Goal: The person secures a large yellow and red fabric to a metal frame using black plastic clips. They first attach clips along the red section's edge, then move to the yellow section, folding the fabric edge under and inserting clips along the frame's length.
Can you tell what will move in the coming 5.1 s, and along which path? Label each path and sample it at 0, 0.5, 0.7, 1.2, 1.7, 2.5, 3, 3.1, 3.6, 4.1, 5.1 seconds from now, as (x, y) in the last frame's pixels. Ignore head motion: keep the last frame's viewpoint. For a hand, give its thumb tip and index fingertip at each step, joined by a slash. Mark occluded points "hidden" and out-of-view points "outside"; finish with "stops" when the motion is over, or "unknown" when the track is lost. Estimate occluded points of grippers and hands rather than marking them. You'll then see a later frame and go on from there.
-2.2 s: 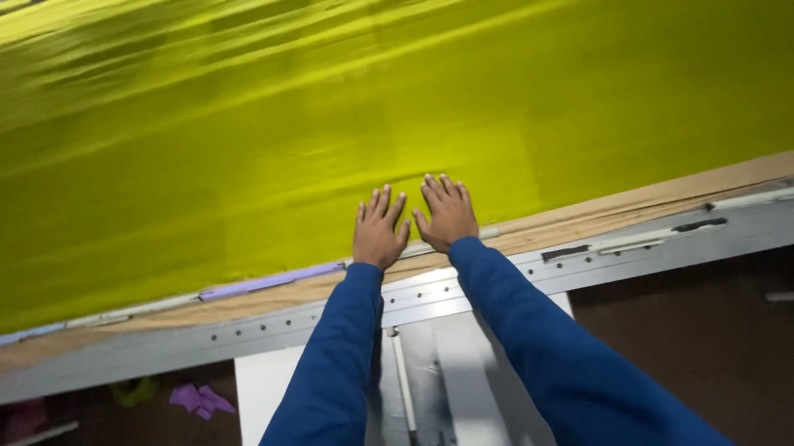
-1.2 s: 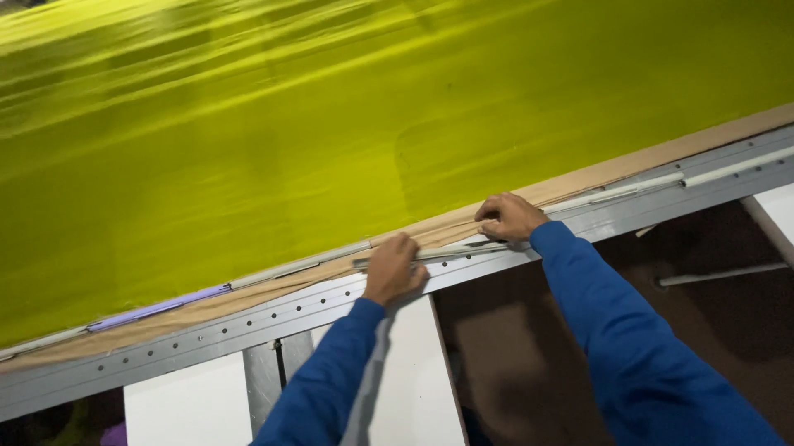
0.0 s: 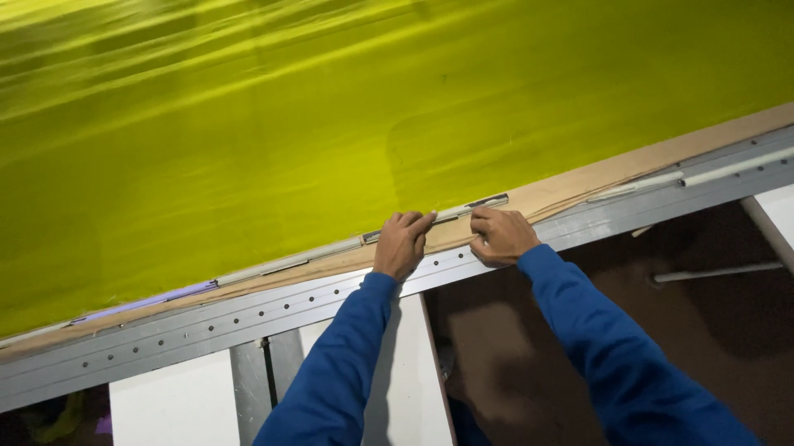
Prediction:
left hand: (423, 231)/(436, 218) (419, 233)/(433, 220) (419, 234)/(433, 220) (419, 234)/(432, 220) (421, 236)/(434, 221) (430, 232)/(433, 220) (429, 231)/(433, 219) (428, 231)/(432, 219) (427, 234)/(433, 222) (422, 204)/(418, 204) (509, 210)/(506, 201)
right hand: (475, 238)/(476, 235) (418, 196)/(415, 184) (419, 201)/(416, 186) (420, 201)/(415, 184) (490, 236)/(481, 223) (498, 235)/(496, 236) (443, 185)/(443, 181) (430, 186)/(434, 179) (426, 196)/(436, 183) (425, 192)/(434, 179) (508, 181)/(499, 179)

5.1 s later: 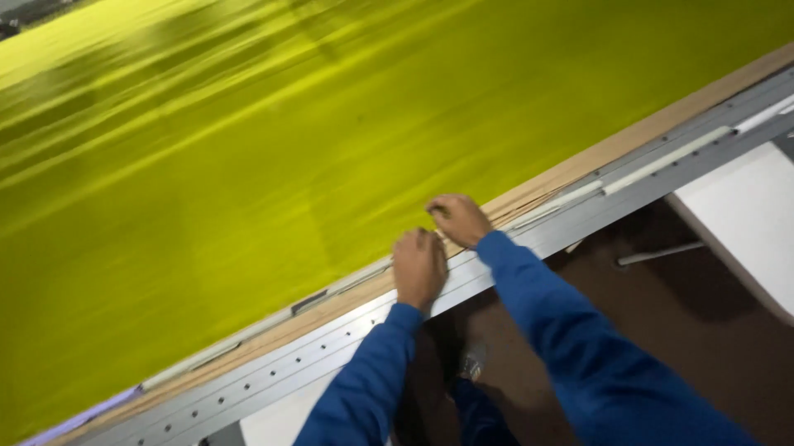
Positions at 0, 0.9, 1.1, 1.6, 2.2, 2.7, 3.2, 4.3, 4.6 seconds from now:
long white plastic clip: (540, 214) (470, 239) (454, 206) (513, 190) (509, 201) (506, 204) (502, 198) (503, 203) (505, 204)
left hand: (438, 245)/(434, 236) (445, 257)/(440, 244) (446, 226)/(438, 212) (504, 201)/(511, 188) (508, 214)/(513, 199) (504, 213)/(509, 198) (505, 205)/(506, 196) (508, 210)/(518, 197) (512, 210)/(519, 198)
right hand: (436, 212)/(428, 210) (542, 203)/(537, 200) (541, 189)/(535, 190) (551, 215)/(548, 214) (506, 174)/(509, 179) (540, 195)/(536, 192) (559, 210)/(554, 205) (493, 170)/(497, 159) (493, 171)/(499, 160)

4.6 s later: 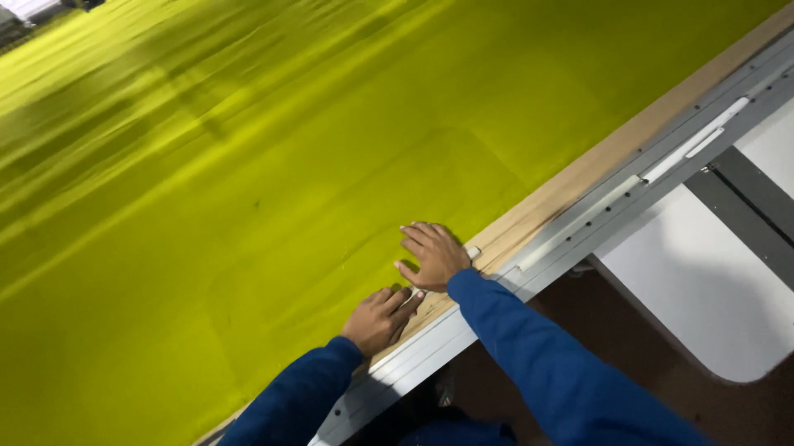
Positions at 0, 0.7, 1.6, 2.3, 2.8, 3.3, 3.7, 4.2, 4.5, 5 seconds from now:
long white plastic clip: (579, 222) (579, 222) (579, 222) (591, 222) (515, 245) (544, 196) (556, 199) (553, 199) (548, 191) (561, 201)
left hand: (415, 315)/(422, 299) (420, 312)/(425, 292) (525, 237)/(519, 231) (576, 231)/(573, 222) (504, 259)/(500, 247) (529, 205)/(528, 195) (550, 207)/(550, 199) (546, 207)/(546, 199) (544, 202)/(543, 195) (554, 210)/(552, 203)
right hand: (396, 264)/(404, 245) (398, 258)/(402, 235) (565, 220)/(555, 210) (583, 186)/(568, 185) (592, 199)/(585, 195) (597, 208)/(595, 201) (595, 221)/(592, 210) (523, 170)/(514, 153) (522, 165)/(513, 143) (577, 180)/(572, 175)

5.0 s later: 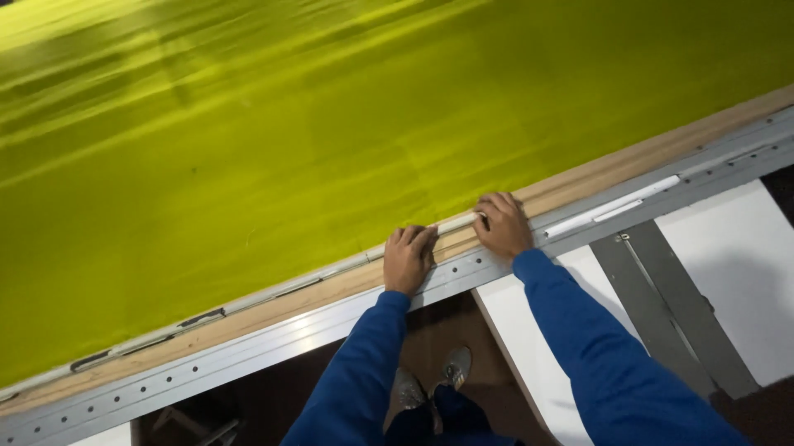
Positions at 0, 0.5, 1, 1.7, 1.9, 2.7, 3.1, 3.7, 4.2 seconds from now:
left hand: (435, 237)/(437, 229) (435, 237)/(435, 230) (430, 235)/(433, 225) (442, 234)/(440, 227) (441, 235)/(442, 229) (438, 237)/(441, 229) (434, 238)/(440, 229) (437, 205)/(428, 178) (419, 175)/(408, 145)
right hand: (477, 216)/(474, 210) (507, 230)/(498, 222) (507, 213)/(502, 210) (514, 233)/(502, 228) (501, 228)/(498, 225) (427, 201)/(428, 176) (426, 202)/(429, 173) (433, 208)/(429, 173) (429, 198)/(430, 170)

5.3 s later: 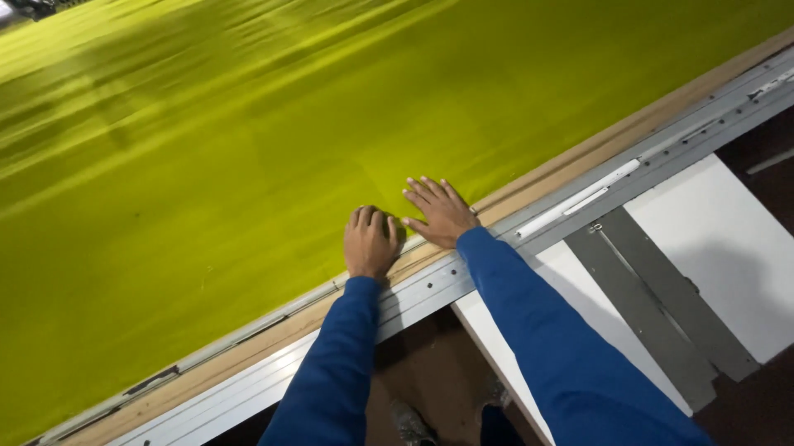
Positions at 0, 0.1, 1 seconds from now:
left hand: (392, 218)/(384, 215) (394, 218)/(387, 216) (527, 199)/(505, 195)
right hand: (405, 220)/(406, 195) (421, 219)/(420, 198) (556, 160)/(552, 157)

